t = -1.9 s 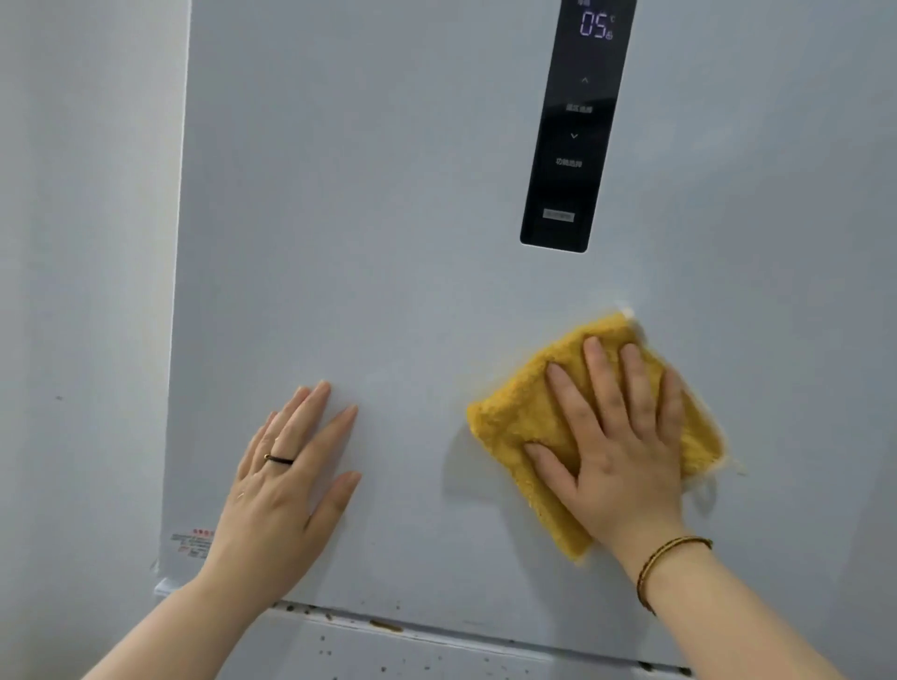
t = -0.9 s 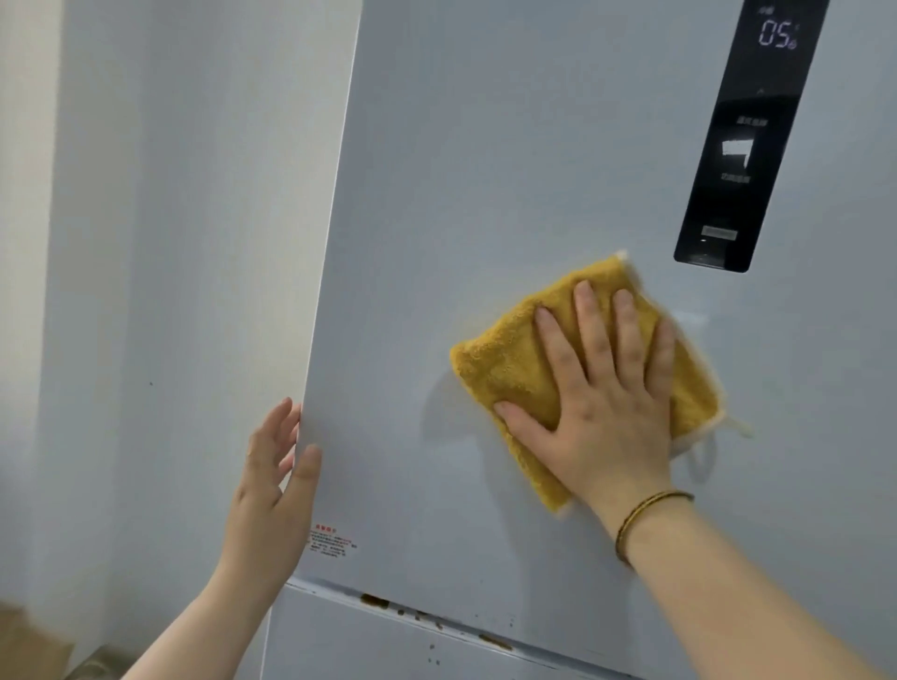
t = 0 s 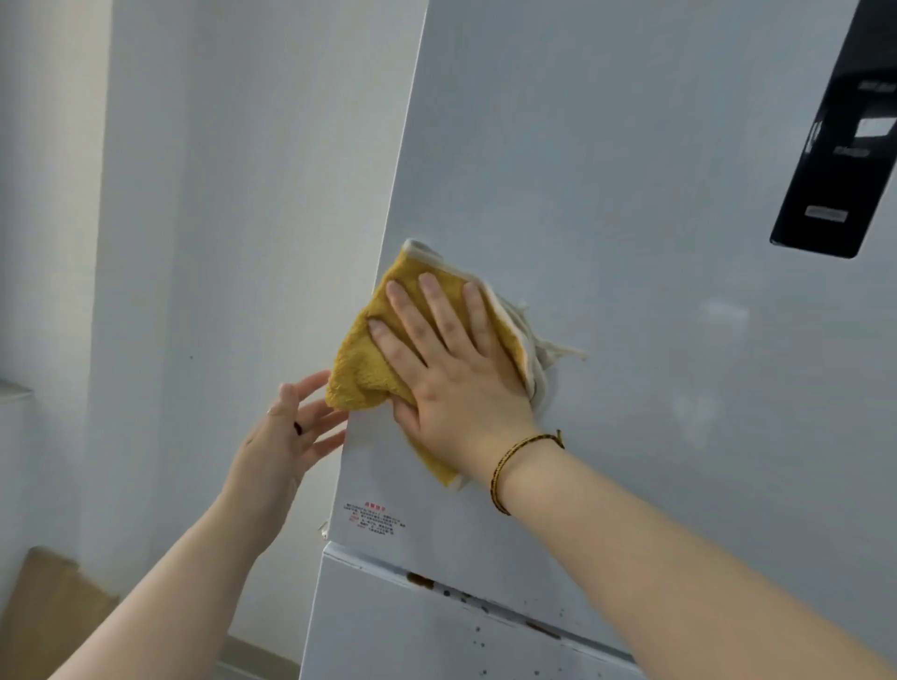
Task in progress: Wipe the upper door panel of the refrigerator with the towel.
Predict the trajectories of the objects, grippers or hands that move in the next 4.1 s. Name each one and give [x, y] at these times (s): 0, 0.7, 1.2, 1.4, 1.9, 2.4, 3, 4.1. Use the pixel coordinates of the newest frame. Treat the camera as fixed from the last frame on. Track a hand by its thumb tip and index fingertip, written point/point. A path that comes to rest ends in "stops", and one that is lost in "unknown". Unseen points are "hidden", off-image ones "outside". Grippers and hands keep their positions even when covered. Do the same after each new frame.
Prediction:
yellow towel: [435, 358] [534, 591] [733, 656] outside outside outside outside [555, 460]
left hand: [294, 374]/[339, 375] [388, 427]/[341, 383] [585, 565]/[545, 499] [601, 583]/[551, 514] outside/[755, 562] [806, 587]/[787, 601] [769, 538]/[824, 519] [321, 510]/[350, 500]
right hand: [394, 381]/[386, 312] [505, 599]/[471, 550] outside/[654, 625] outside/[751, 658] outside outside/[871, 669] outside [476, 477]/[485, 407]

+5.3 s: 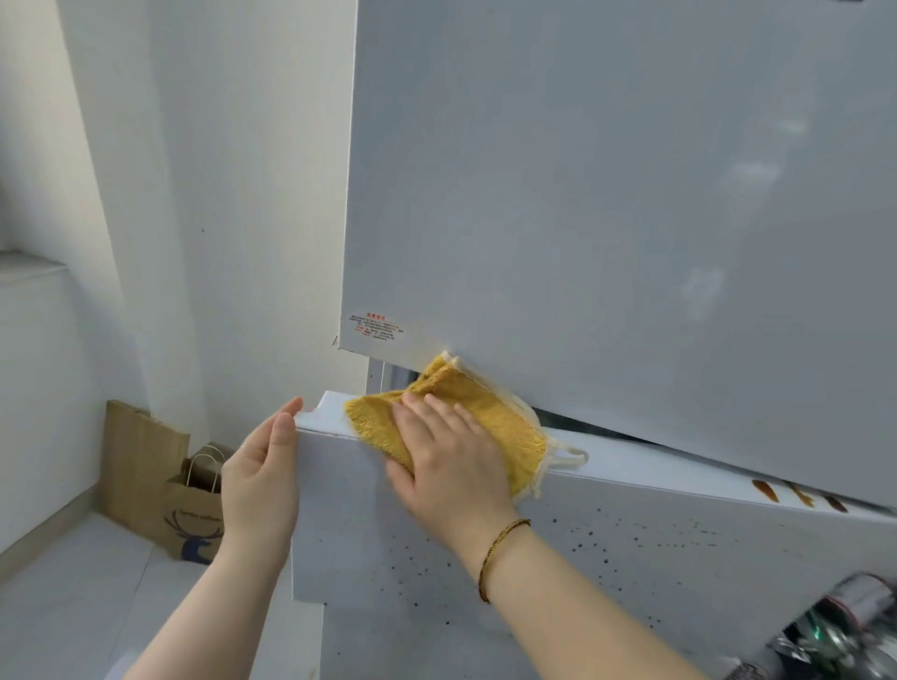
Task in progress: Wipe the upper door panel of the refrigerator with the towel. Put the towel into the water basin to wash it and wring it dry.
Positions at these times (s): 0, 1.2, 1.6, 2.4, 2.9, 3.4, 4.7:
yellow towel: [455, 423] [820, 549] [732, 525] [875, 529] outside outside hidden
middle refrigerator door: [575, 561] [597, 652] [580, 642] [568, 555] [566, 511] [577, 518] hidden
left hand: [285, 410]/[299, 391] [449, 503]/[433, 491] [451, 498]/[434, 489] [503, 451]/[466, 402] [518, 412]/[480, 373] [518, 410]/[500, 361] unknown
right hand: [384, 447]/[394, 420] [756, 493]/[729, 511] [667, 512]/[654, 483] outside outside outside unknown

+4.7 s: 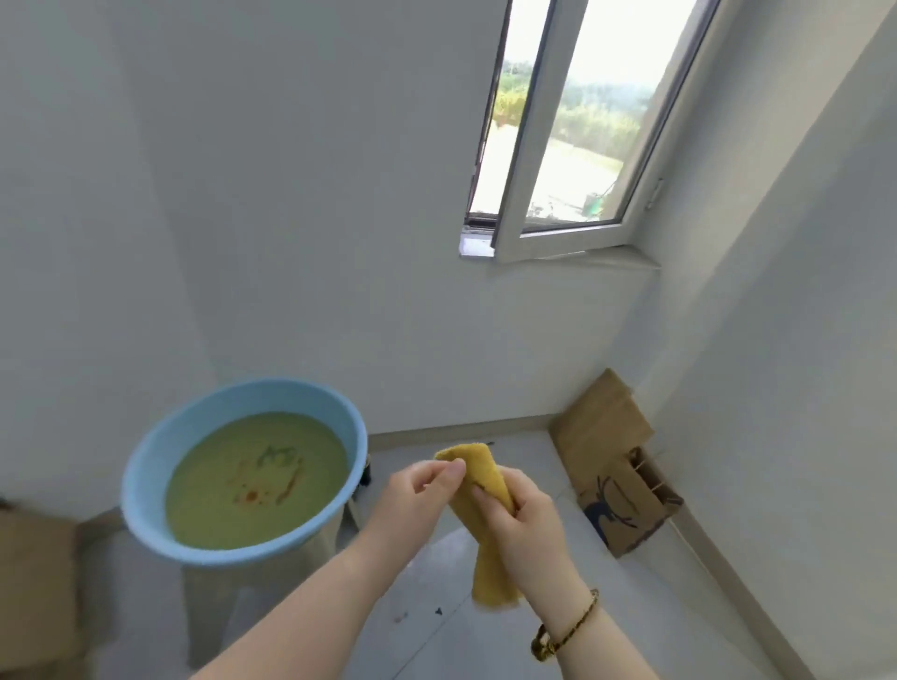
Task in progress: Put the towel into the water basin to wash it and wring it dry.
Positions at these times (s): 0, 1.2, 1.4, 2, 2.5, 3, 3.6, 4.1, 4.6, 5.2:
yellow towel: [484, 519] [253, 481] [251, 498] [240, 455] [241, 455] [245, 499] [238, 449] [238, 431] [254, 459] [261, 460]
left hand: [463, 460]/[475, 470] [236, 452]/[234, 463] [235, 471]/[234, 481] [232, 434]/[248, 446] [233, 427]/[252, 443] [234, 465]/[231, 475] [240, 426]/[246, 436] [210, 405]/[246, 409] [267, 464]/[262, 465] [238, 456]/[261, 431]
right hand: [466, 486]/[460, 485] [267, 462]/[279, 452] [269, 472]/[282, 465] [241, 440]/[245, 446] [251, 423]/[247, 435] [266, 478]/[273, 473] [237, 443]/[237, 441] [207, 454]/[241, 421] [270, 440]/[250, 429] [256, 470]/[262, 465]

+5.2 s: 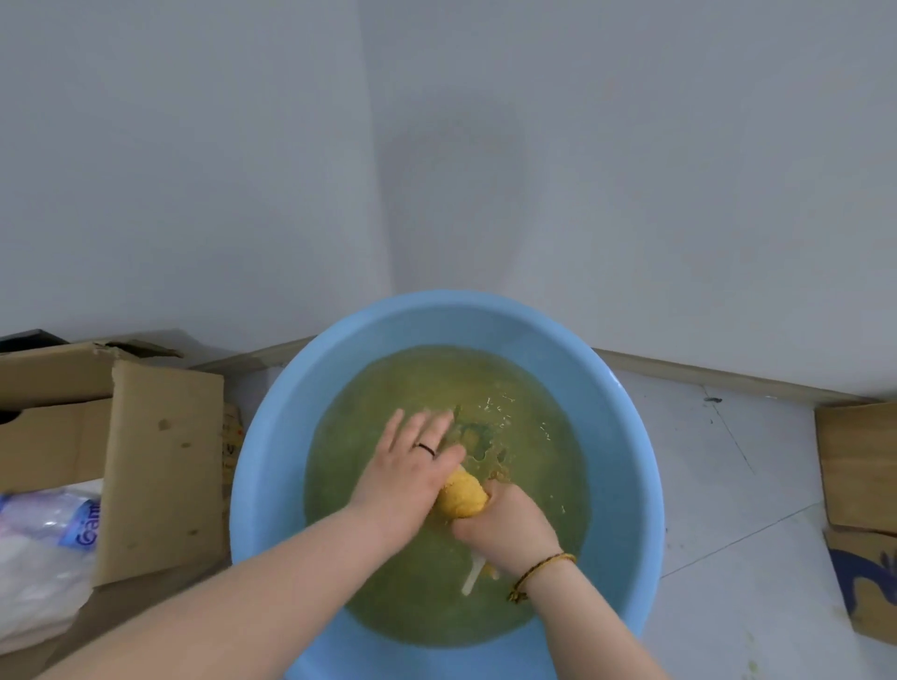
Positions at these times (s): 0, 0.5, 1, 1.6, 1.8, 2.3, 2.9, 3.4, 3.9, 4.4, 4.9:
yellow towel: [462, 496] [435, 495] [434, 496] [456, 538] [465, 522] [491, 490] [463, 454] [435, 422] [439, 467] hidden hidden
left hand: [423, 468]/[465, 421] [450, 432]/[449, 442] [440, 372]/[432, 428] [496, 579]/[496, 539] [436, 541]/[441, 510] [468, 458]/[465, 477] [429, 452]/[449, 331] [436, 285]/[453, 296] [461, 306]/[457, 358] unknown
right hand: [453, 515]/[466, 516] [462, 479]/[445, 482] [385, 542]/[417, 529] [497, 469]/[479, 463] [479, 532]/[474, 501] [466, 504]/[478, 507] [471, 483]/[478, 488] [445, 465]/[449, 484] [396, 556]/[408, 496] unknown

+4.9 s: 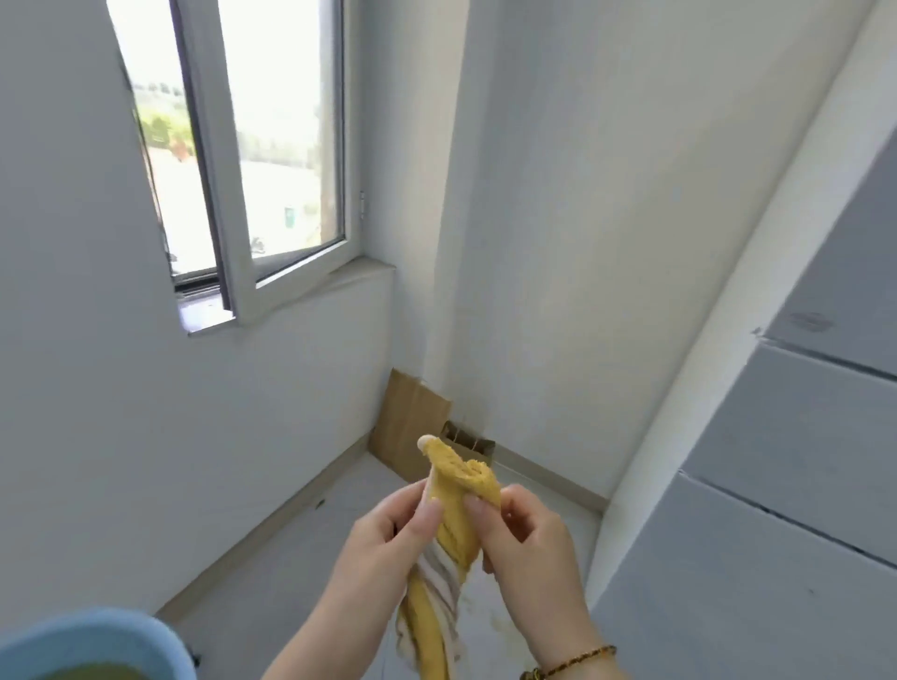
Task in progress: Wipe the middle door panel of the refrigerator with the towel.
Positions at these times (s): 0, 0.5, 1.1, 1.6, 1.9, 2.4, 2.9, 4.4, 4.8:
yellow towel: [446, 540] outside outside outside outside outside outside outside outside
middle refrigerator door: [820, 456] [820, 456] [820, 456] [820, 456] [820, 456] [820, 456] [820, 456] outside outside
left hand: [463, 503]/[465, 485] outside outside/[888, 498] [841, 431]/[853, 421] [802, 393]/[813, 395] outside [795, 372]/[761, 353] [777, 393]/[800, 381] [775, 392]/[796, 379]
right hand: [455, 474]/[475, 531] outside outside outside outside outside outside [850, 383]/[833, 372] [866, 409]/[850, 379]

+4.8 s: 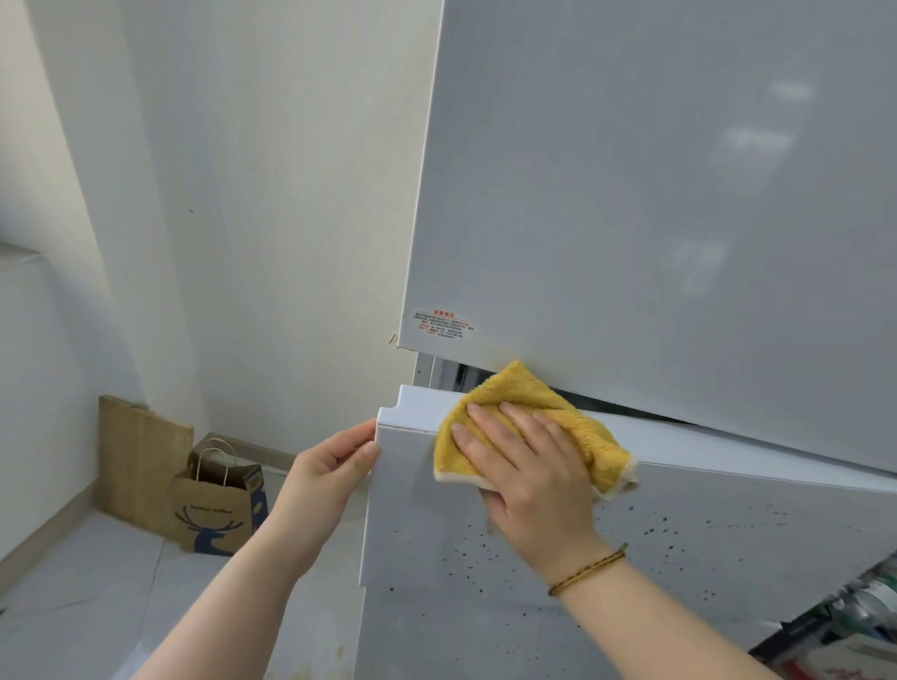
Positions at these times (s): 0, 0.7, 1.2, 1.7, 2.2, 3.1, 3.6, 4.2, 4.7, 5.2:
yellow towel: [530, 432] [596, 435] [687, 463] [601, 444] [527, 409] [451, 488] [487, 484] [584, 433] [542, 545] [628, 462]
middle refrigerator door: [610, 533] [614, 534] [614, 499] [587, 493] stops
left hand: [380, 438]/[397, 418] [397, 431]/[400, 410] [409, 371]/[420, 362] [385, 387]/[400, 381] [366, 384]/[400, 379] [373, 380]/[401, 374] [383, 390]/[395, 366] [428, 410]/[385, 375] [443, 437]/[403, 389] [542, 468]/[522, 409]
right hand: [474, 452]/[451, 413] [528, 441]/[534, 407] [627, 477]/[636, 423] [543, 459]/[562, 408] [485, 412]/[496, 367] [444, 489]/[404, 466] [460, 487]/[458, 454] [552, 433]/[547, 399] [542, 547]/[498, 527] [600, 464]/[605, 424]

